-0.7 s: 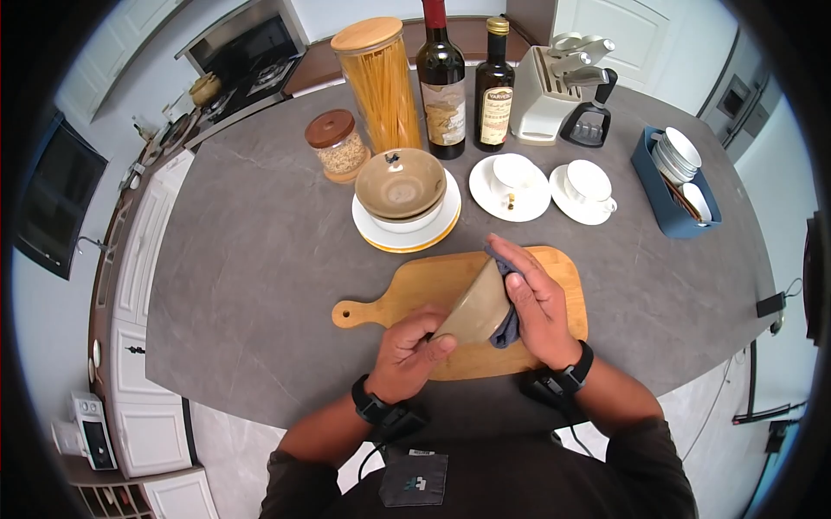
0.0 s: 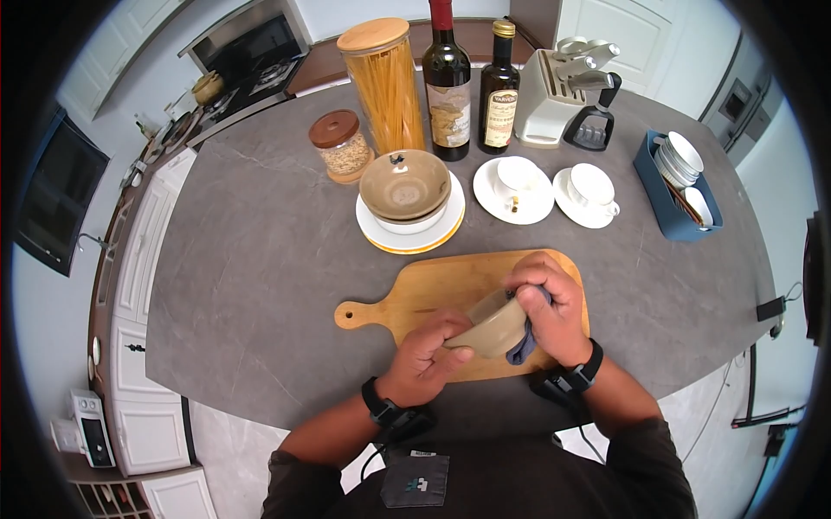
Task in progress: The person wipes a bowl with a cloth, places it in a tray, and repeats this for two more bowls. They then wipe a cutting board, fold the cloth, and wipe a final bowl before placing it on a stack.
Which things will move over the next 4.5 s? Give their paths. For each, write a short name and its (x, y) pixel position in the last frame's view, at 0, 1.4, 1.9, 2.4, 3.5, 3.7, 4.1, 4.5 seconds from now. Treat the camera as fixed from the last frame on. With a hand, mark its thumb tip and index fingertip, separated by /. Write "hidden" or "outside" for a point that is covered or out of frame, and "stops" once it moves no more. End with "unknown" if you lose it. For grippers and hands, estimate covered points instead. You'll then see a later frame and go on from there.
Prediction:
tan ceramic bowl: (490, 324) (479, 294) (489, 308) (470, 294) stops
blue-gray cloth: (527, 330) (532, 312) (524, 313) (512, 306) (501, 321) (517, 295) (491, 323) (510, 316)
left hand: (473, 355)/(473, 343) (466, 344)/(466, 329) (472, 354)/(471, 341) (438, 319)/(450, 312) (431, 320)/(444, 309) (436, 323)/(448, 313) (435, 322)/(447, 315) (429, 319)/(443, 312)
right hand: (513, 295)/(506, 284) (477, 362)/(462, 350) (520, 274)/(518, 258) (520, 282)/(516, 257) (503, 306)/(496, 293) (484, 351)/(468, 339) (486, 340)/(474, 330) (514, 283)/(512, 271)

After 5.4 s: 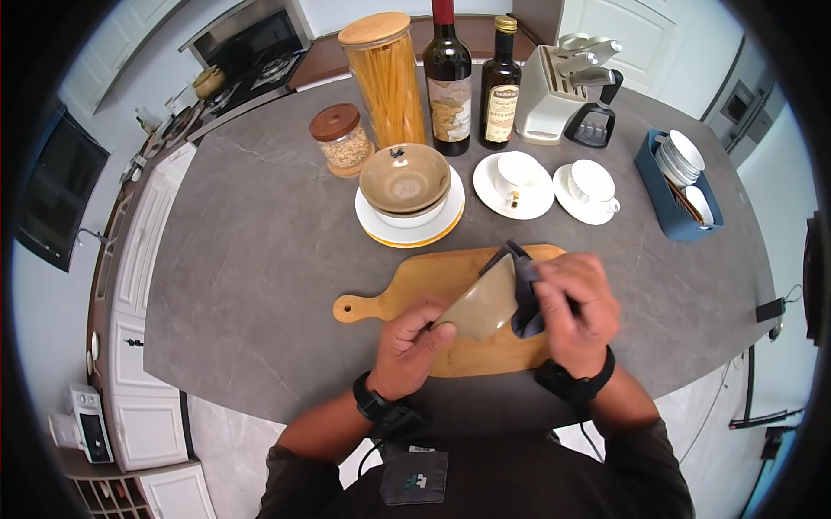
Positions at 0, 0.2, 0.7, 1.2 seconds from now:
tan ceramic bowl: (482, 302) (470, 299) (466, 294) (467, 291)
blue-gray cloth: (525, 292) (500, 272) (505, 283) (504, 277)
right hand: (537, 283)/(544, 271) (495, 311)/(495, 295) (496, 294)/(497, 254) (492, 324)/(476, 305)

